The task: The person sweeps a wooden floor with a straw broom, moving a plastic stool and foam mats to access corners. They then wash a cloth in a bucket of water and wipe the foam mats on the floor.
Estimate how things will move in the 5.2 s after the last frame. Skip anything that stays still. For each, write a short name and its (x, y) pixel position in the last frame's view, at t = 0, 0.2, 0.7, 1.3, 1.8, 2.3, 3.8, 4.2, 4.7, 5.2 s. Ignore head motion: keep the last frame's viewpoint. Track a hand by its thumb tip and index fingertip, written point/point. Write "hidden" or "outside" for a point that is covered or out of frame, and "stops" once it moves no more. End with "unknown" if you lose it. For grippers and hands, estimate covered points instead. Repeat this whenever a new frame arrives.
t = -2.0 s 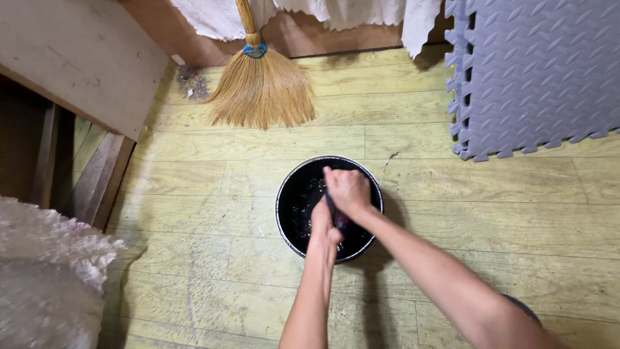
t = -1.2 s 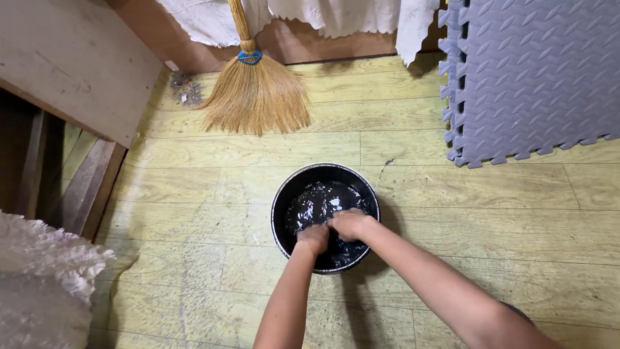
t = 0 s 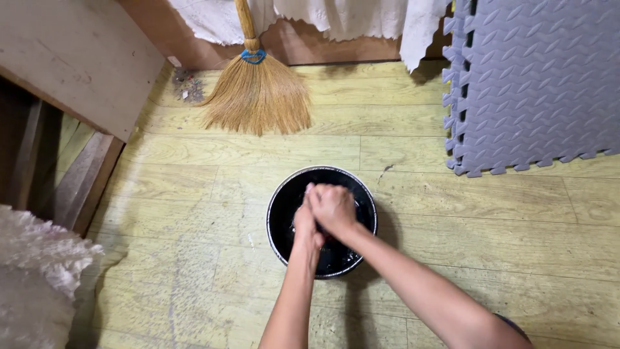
dark blue and red cloth: (322, 225) (309, 233) (328, 231) (317, 229) (317, 213) (320, 215) (309, 218) (320, 226) (321, 212) (328, 233)
left hand: (308, 192)/(321, 195) (295, 192)/(312, 195) (328, 242)/(321, 221) (309, 196)/(325, 206) (299, 190)/(310, 195) (327, 220)/(314, 214) (304, 199)/(307, 209) (307, 203)/(316, 209) (304, 204)/(299, 206) (331, 256)/(314, 214)
right hand: (306, 191)/(313, 201) (290, 205)/(300, 214) (342, 230)/(338, 224) (306, 196)/(315, 213) (321, 180)/(330, 193) (334, 223)/(330, 207) (308, 215)/(315, 211) (312, 195)/(316, 204) (320, 187)/(334, 191) (339, 230)/(335, 222)

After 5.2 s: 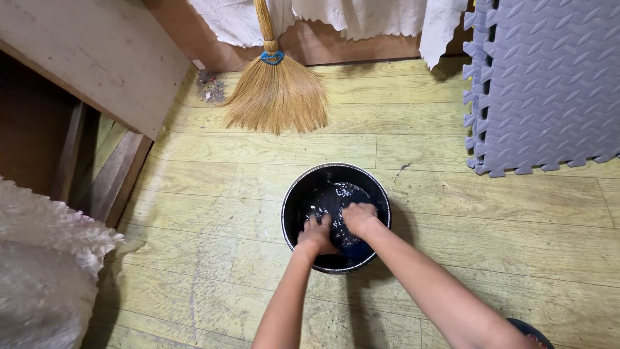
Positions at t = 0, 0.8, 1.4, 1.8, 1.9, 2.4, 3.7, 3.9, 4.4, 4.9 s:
dark blue and red cloth: (341, 231) (332, 208) (322, 212) (328, 205) (328, 212) (334, 222) (557, 108) (582, 105) outside outside
gray interlocking foam mat: (557, 80) (557, 80) (557, 80) (557, 80) (557, 80) (557, 80) outside outside outside outside
left hand: (343, 254)/(328, 212) (346, 200)/(331, 200) (328, 185)/(329, 174) (324, 177)/(333, 175) (315, 181)/(323, 179) (322, 205)/(327, 201) (490, 104)/(461, 99) (518, 112)/(495, 106) (559, 216)/(554, 208) (537, 264)/(523, 259)
right hand: (352, 228)/(348, 220) (333, 198)/(326, 205) (313, 213)/(310, 210) (321, 225)/(328, 217) (324, 224)/(330, 219) (343, 230)/(341, 221) (553, 106)/(551, 95) (571, 89)/(578, 88) (617, 143)/outside (605, 224)/outside

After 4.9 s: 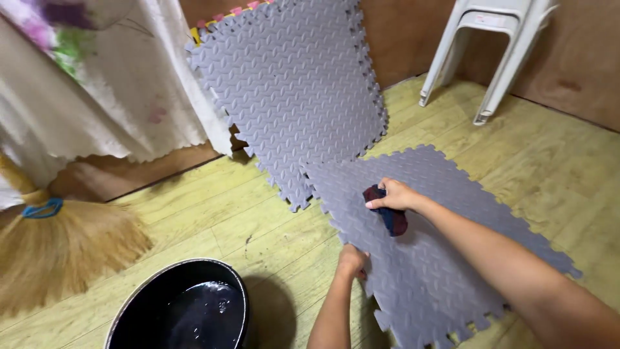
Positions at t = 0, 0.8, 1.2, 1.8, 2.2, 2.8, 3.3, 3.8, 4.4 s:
dark blue and red cloth: (387, 210) (397, 228) (387, 220) (355, 233) (384, 187) (360, 202) (365, 204) (355, 201) (345, 203)
gray interlocking foam mat: (431, 242) (447, 266) (427, 246) stops
left hand: (369, 255)/(362, 258) (363, 293)/(345, 284) (370, 255)/(354, 243) (360, 250)/(354, 247) (357, 241)/(353, 242) (356, 242)/(352, 242) (355, 241)/(348, 239) (353, 238)/(340, 230) (352, 242)/(338, 234)
right hand: (368, 204)/(379, 186) (392, 229)/(386, 212) (390, 234)/(378, 216) (360, 246)/(344, 233) (376, 194)/(370, 182) (359, 209)/(347, 196) (361, 211)/(351, 197) (350, 210)/(340, 198) (342, 211)/(332, 199)

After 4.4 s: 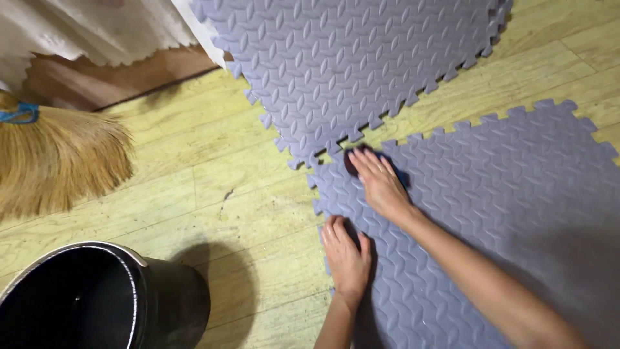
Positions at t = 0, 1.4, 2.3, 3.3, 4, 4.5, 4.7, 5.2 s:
dark blue and red cloth: (374, 170) (351, 212) (342, 192) (485, 196) (542, 180) (522, 143) (466, 151) (478, 149)
left hand: (362, 235)/(345, 219) (365, 283)/(341, 247) (352, 286)/(339, 245) (353, 309)/(351, 287) (387, 261)/(383, 241) (418, 219)/(410, 168) (424, 218)/(419, 170) (425, 219)/(418, 171)
right hand: (365, 181)/(355, 160) (343, 221)/(325, 203) (336, 198)/(318, 185) (452, 191)/(450, 169) (498, 179)/(495, 157) (483, 151)/(472, 130) (453, 156)/(444, 139) (451, 158)/(444, 138)

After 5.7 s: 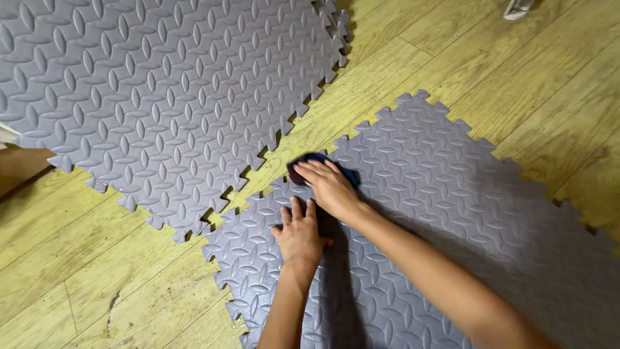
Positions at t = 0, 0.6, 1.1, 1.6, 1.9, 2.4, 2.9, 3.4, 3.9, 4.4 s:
dark blue and red cloth: (321, 173) (387, 151) (363, 179) (330, 246) outside outside outside stops
gray interlocking foam mat: (402, 244) (402, 244) (402, 244) (415, 263) (368, 299) (332, 303) stops
left hand: (329, 245)/(309, 200) (330, 243)/(336, 211) (268, 307)/(225, 300) (261, 319)/(242, 329) outside outside outside outside outside/(18, 325) outside
right hand: (314, 184)/(301, 169) (369, 163)/(358, 146) (356, 177)/(345, 158) (326, 227)/(312, 207) (270, 316)/(246, 300) (242, 344)/(235, 309) outside outside (179, 335)/(178, 317) outside/(216, 334)

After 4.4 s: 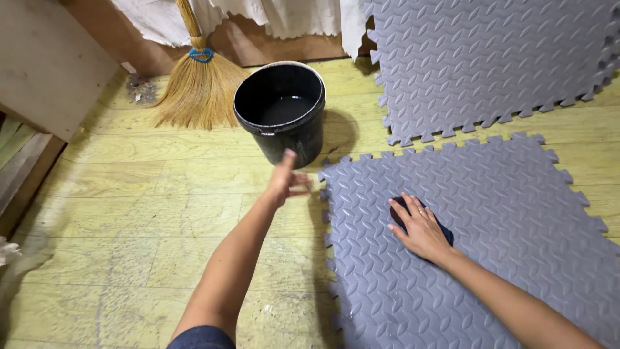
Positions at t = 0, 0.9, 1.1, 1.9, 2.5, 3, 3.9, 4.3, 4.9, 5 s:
dark blue and red cloth: (419, 221) (337, 176) (339, 188) (350, 223) (339, 234) (478, 234) (455, 200) (479, 208) (541, 166) (535, 158)
left hand: (293, 159)/(296, 163) (341, 248)/(329, 215) (343, 250)/(332, 220) (309, 226)/(315, 196) (319, 238)/(321, 223) (336, 259)/(346, 219) (334, 240)/(344, 212) (419, 220)/(425, 195) (482, 230)/(483, 183) (482, 230)/(483, 184)
right hand: (391, 228)/(392, 201) (331, 181)/(325, 165) (331, 187)/(323, 173) (351, 228)/(342, 211) (337, 228)/(326, 209) (464, 214)/(471, 196) (437, 193)/(425, 178) (453, 201)/(447, 183) (502, 162)/(502, 147) (497, 154)/(499, 140)

